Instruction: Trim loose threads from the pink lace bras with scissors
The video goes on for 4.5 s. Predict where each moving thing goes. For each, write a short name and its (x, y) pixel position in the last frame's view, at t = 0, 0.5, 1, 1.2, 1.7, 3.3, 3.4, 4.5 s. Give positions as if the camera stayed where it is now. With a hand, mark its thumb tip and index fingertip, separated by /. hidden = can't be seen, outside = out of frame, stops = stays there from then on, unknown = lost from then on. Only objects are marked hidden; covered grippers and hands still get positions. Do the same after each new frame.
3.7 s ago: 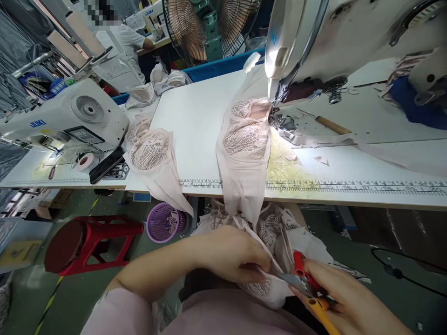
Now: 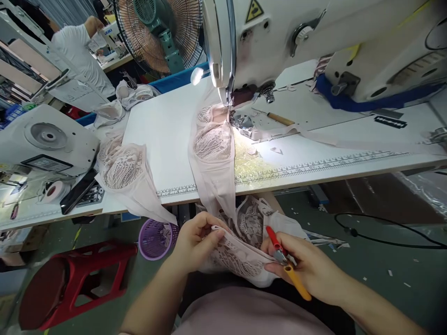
red and orange handled scissors: (284, 261) (289, 257) (289, 255) (285, 258) (285, 266) hidden (288, 288) (290, 269)
pink lace bra: (241, 258) (243, 262) (241, 258) (236, 255) (236, 254) (233, 290) (236, 283) (238, 263)
left hand: (223, 230)/(218, 234) (226, 241)/(223, 219) (218, 229)/(223, 225) (219, 222)/(225, 223) (214, 225)/(214, 228) (210, 309)/(201, 309) (213, 294)/(202, 299) (213, 252)/(220, 257)
right hand: (264, 261)/(274, 260) (268, 260)/(272, 257) (277, 264)/(270, 253) (268, 252)/(274, 260) (275, 262)/(265, 260) unknown

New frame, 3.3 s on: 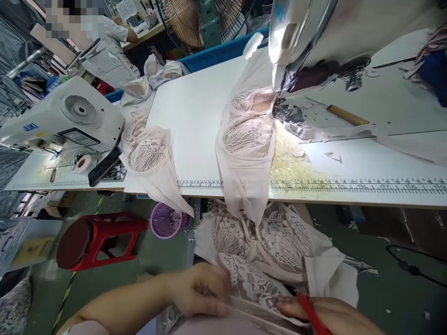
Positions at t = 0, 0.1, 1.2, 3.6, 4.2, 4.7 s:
red and orange handled scissors: hidden (314, 311) (323, 293) hidden hidden hidden
pink lace bra: (255, 302) (254, 291) (263, 274) (260, 278) (257, 271) (282, 291)
left hand: (227, 316)/(216, 311) (231, 301)/(218, 301) (238, 259)/(248, 270) (263, 249)/(246, 236) (263, 241)/(251, 232) (284, 253)/(281, 227)

